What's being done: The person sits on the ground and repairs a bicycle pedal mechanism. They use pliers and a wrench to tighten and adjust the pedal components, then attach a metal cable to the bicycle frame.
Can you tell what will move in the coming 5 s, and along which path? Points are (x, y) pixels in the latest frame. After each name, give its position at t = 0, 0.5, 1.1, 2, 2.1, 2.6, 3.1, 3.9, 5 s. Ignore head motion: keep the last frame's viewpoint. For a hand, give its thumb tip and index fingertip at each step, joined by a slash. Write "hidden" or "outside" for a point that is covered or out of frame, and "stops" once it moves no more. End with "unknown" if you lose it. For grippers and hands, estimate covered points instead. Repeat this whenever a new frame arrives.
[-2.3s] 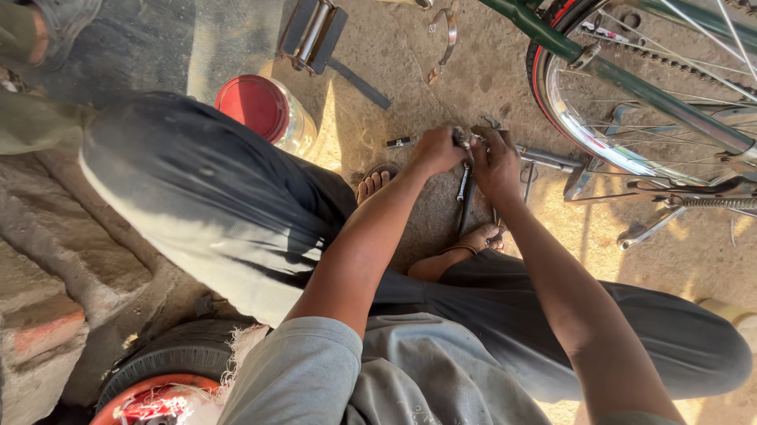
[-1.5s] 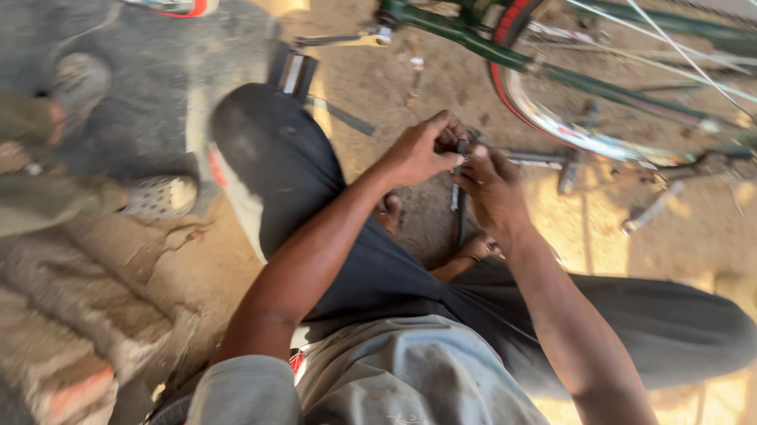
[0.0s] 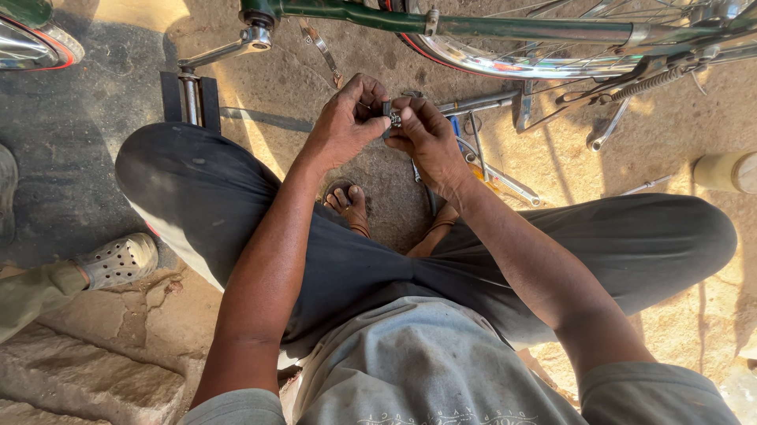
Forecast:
U-shaped chrome brake stirrup: (321, 48) (321, 48) (321, 48) (335, 58) (339, 60) (341, 65) (346, 64) (347, 72) (347, 72)
black brake pad with bolt: (390, 114) (363, 103) (379, 104) (378, 61) (374, 82) (372, 98) (370, 105) (370, 107) (372, 101)
left hand: (385, 122)/(382, 103) (363, 108)/(363, 84) (301, 66)/(281, 64) (339, 60)/(353, 67) (348, 62)/(361, 71) (351, 65)/(363, 76) (352, 66)/(364, 78) (371, 90)/(364, 109) (370, 89)/(362, 106)
right hand: (405, 112)/(393, 110) (382, 106)/(373, 106) (392, 106)/(390, 100) (387, 62)/(385, 61) (383, 68)/(382, 69) (381, 86)/(379, 90) (379, 92)/(379, 95) (381, 90)/(378, 87) (397, 101)/(392, 92)

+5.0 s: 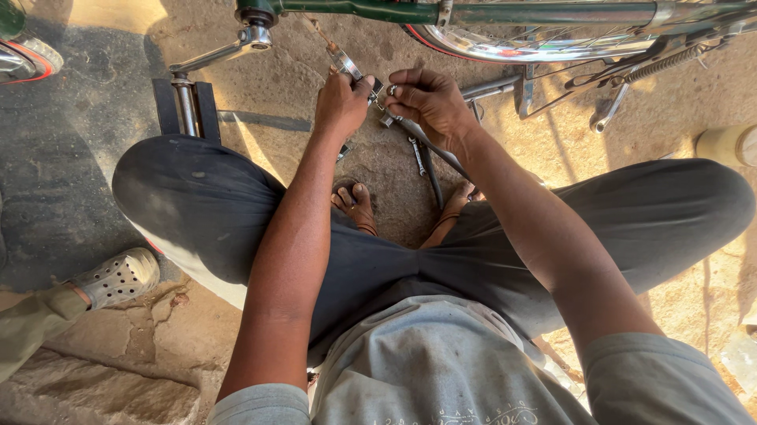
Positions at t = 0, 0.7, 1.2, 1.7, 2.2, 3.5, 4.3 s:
right hand: (399, 88)/(394, 79) (380, 95)/(382, 90) (392, 87)/(391, 81) (385, 98)/(390, 90) (383, 101)/(382, 92) (383, 111)/(393, 87) (381, 101)/(394, 91)

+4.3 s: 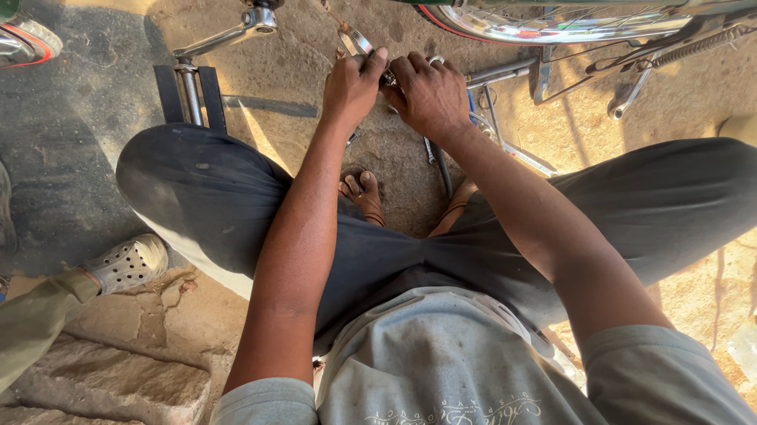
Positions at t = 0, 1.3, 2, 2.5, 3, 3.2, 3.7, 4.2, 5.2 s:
black brake pad with bolt: (388, 78) (386, 74) (381, 79) (373, 77) (370, 80) (368, 80) (371, 82) stops
small steel wrench: (428, 149) (428, 149) (428, 149) (410, 138) (396, 82) (378, 73) (365, 71) (355, 111) (359, 109)
left hand: (384, 50)/(381, 80) (383, 45)/(372, 92) (366, 63)/(371, 71) (362, 68)/(377, 72) (365, 58)/(378, 77) (365, 62)/(376, 78) (360, 70)/(372, 79) (366, 65)/(383, 84) (367, 66)/(383, 82)
right hand: (389, 85)/(403, 74) (389, 83)/(402, 73) (433, 130)/(433, 130) (429, 143)/(431, 137) (418, 99)/(414, 90) (413, 71)/(407, 65) (397, 60)/(392, 61) (379, 118)/(377, 122) (385, 113)/(381, 121)

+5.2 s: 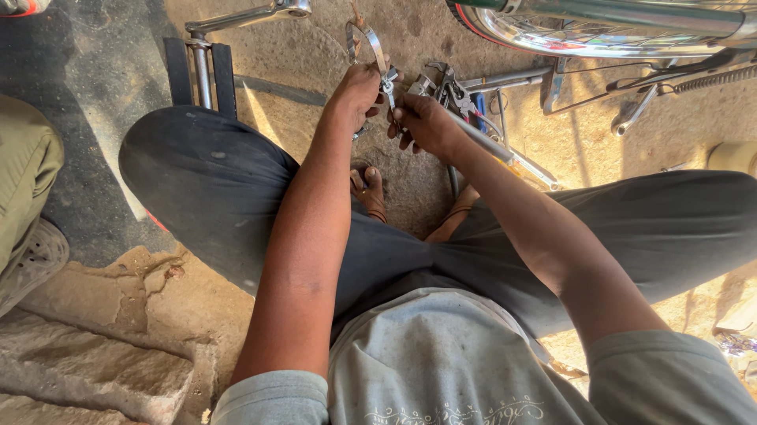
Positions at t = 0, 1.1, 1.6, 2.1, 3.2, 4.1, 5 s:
small steel wrench: (393, 104) (395, 103) (409, 75) (408, 97) (407, 99) (415, 80) (416, 70)
left hand: (383, 62)/(396, 80) (381, 63)/(394, 83) (388, 59)/(393, 78) (393, 53)/(411, 74) (388, 56)/(402, 77) (396, 57)/(406, 77) (400, 53)/(402, 78)
right hand: (399, 111)/(393, 118) (397, 108)/(393, 119) (427, 74)/(416, 66) (408, 111)/(414, 113) (415, 108)/(419, 121) (418, 76)/(426, 80) (438, 68)/(431, 60)

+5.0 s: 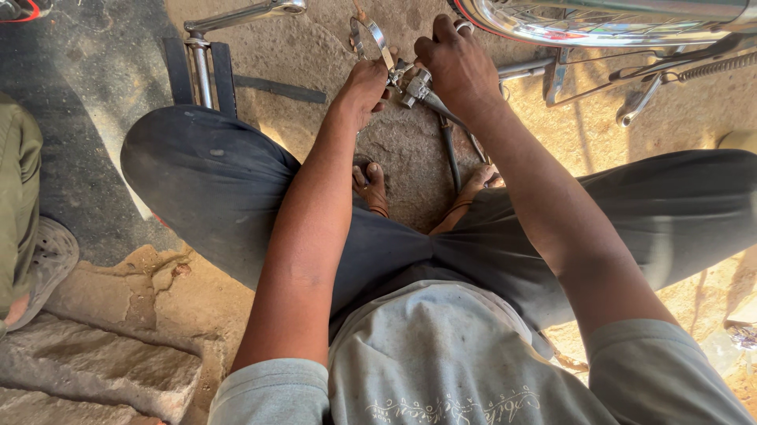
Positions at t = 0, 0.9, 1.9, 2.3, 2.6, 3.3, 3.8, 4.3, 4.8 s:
U-shaped chrome brake stirrup: (374, 37) (372, 40) (379, 32) (380, 30) (379, 28) (374, 34) (380, 34) (388, 34) (399, 2)
black brake pad with bolt: (397, 72) (395, 72) (408, 64) (408, 63) (408, 61) (395, 65) (403, 61) (419, 63) (452, 13)
small steel wrench: (409, 66) (405, 92) (409, 66) (404, 62) (401, 61) (408, 70) (408, 73) (411, 70) (460, 114)
left hand: (395, 50)/(399, 75) (385, 56)/(400, 77) (385, 53)/(400, 87) (392, 52)/(400, 87) (385, 49)/(402, 81) (385, 53)/(399, 82) (380, 55)/(396, 81) (376, 52)/(392, 82) (358, 124)/(342, 104)
right hand: (433, 64)/(426, 56) (414, 78)/(418, 83) (411, 62)/(420, 58) (413, 60)/(407, 58) (414, 56)/(408, 52) (411, 61)/(415, 58) (413, 66)/(415, 70) (433, 65)/(429, 66) (451, 110)/(453, 116)

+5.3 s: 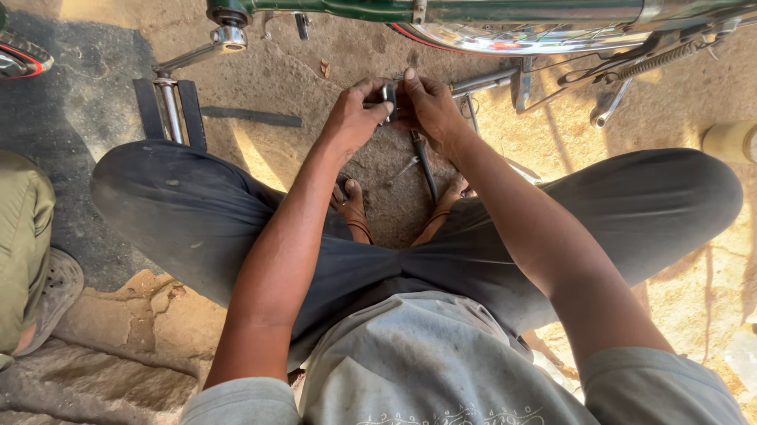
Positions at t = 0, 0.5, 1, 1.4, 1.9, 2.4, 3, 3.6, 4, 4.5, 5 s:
U-shaped chrome brake stirrup: (290, 24) (290, 24) (290, 24) (290, 24) (290, 24) (327, 30) (347, 51) (345, 61) (338, 62) (324, 63) (325, 66)
black brake pad with bolt: (302, 26) (302, 26) (302, 26) (302, 26) (302, 26) (352, 40) (374, 60) (368, 69) (362, 74) hidden hidden
black brake pad with bolt: (388, 102) (376, 103) (369, 101) (386, 100) (382, 102) (386, 84) (364, 95) (362, 102) stops
left hand: (391, 104)/(389, 89) (384, 109)/(378, 82) (379, 104)/(379, 76) (386, 108)/(391, 80) (383, 105)/(381, 74) (317, 36)/(308, 38) (344, 47)/(346, 63) (344, 51)/(344, 65) (352, 71)/(345, 83) (353, 72)/(350, 97) (353, 69)/(342, 107)
right hand: (406, 76)/(395, 93) (393, 92)/(385, 96) (397, 98)/(384, 101) (402, 90)/(387, 99) (396, 87)/(378, 106) (390, 80)/(390, 86) (367, 81)/(372, 87) (361, 87)/(371, 92) (360, 86)/(368, 101) (383, 74)/(373, 86) (378, 98)/(372, 97)

